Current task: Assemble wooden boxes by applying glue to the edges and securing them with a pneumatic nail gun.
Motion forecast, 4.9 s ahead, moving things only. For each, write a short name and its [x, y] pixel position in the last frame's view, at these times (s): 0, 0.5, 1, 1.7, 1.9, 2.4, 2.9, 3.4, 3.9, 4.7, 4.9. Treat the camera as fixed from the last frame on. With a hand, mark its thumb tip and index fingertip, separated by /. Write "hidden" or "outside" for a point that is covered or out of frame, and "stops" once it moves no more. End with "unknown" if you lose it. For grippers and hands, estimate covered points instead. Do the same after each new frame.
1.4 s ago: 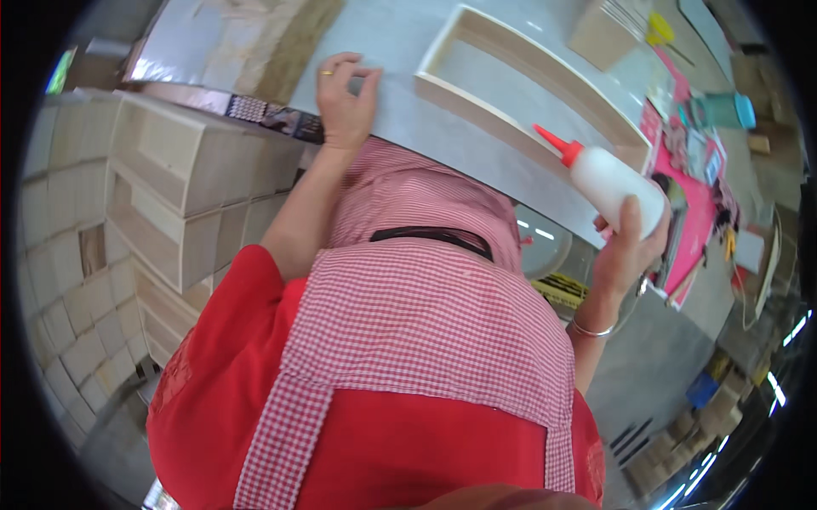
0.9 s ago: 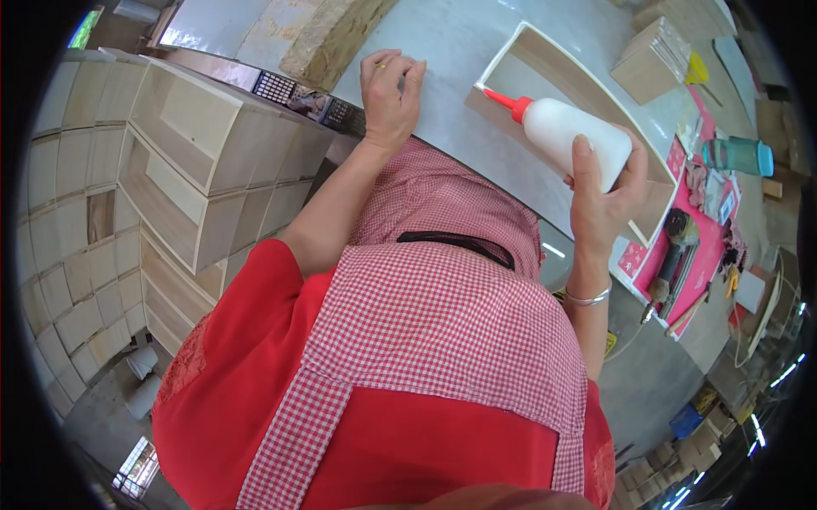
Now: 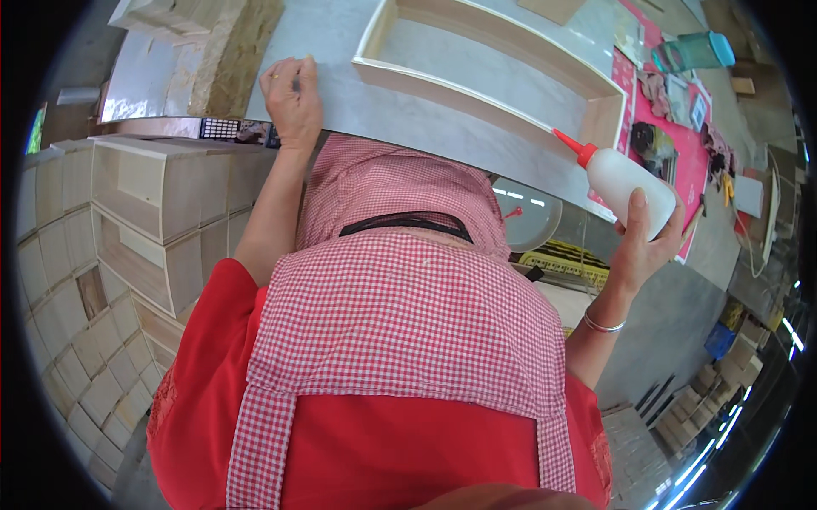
white glue bottle with red nozzle: [627, 189] [654, 227] [661, 154] [640, 102] [634, 89] stops
thin rectangular plywood panel: hidden hidden hidden [568, 304] [568, 304] [573, 310] [648, 338] [493, 67] [471, 61] [502, 63] [500, 68]
left hand: [315, 63]/[309, 64] [312, 64]/[307, 65] [303, 72]/[301, 72] [278, 60]/[279, 76] [284, 56]/[281, 80] [285, 53]/[289, 69] [294, 68]/[293, 81] [336, 79]/[328, 71] [360, 72]/[352, 58] [350, 67]/[343, 58] [348, 68]/[340, 57]
right hand: [638, 187]/[657, 183] [667, 227]/[678, 226] [663, 165]/[678, 172] [638, 288]/[639, 295] [552, 297]/[550, 319] [540, 284]/[537, 320] [610, 315]/[609, 323] [594, 179]/[611, 80] [587, 142]/[580, 49] [569, 130]/[565, 55] [608, 140]/[622, 108]

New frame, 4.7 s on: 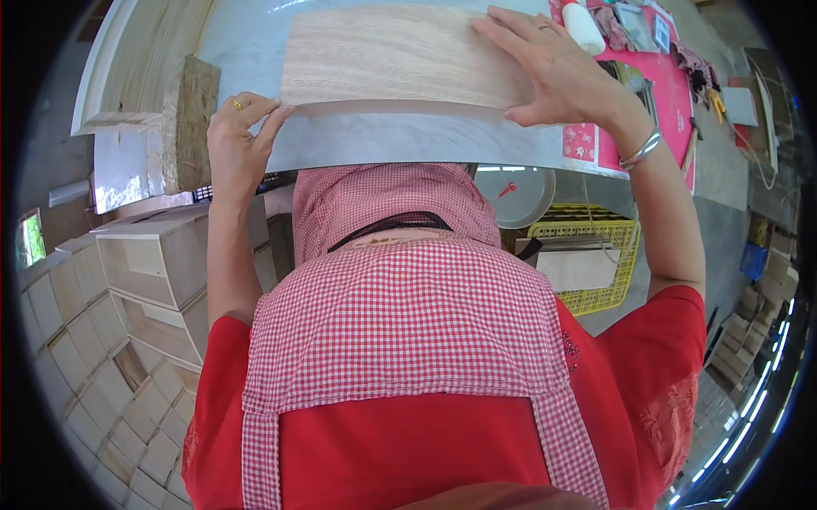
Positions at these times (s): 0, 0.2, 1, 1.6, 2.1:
thin rectangular plywood panel: [415, 57] [424, 60] [436, 60] [443, 59] [425, 64]
left hand: [287, 111]/[279, 104] [286, 112]/[276, 104] [278, 115]/[273, 104] [271, 116]/[267, 106] [496, 100]/[499, 48]
right hand: [520, 95]/[485, 23] [560, 93]/[563, 55] [569, 126]/[574, 122] [558, 137]/[564, 146] [621, 124]/[646, 112]

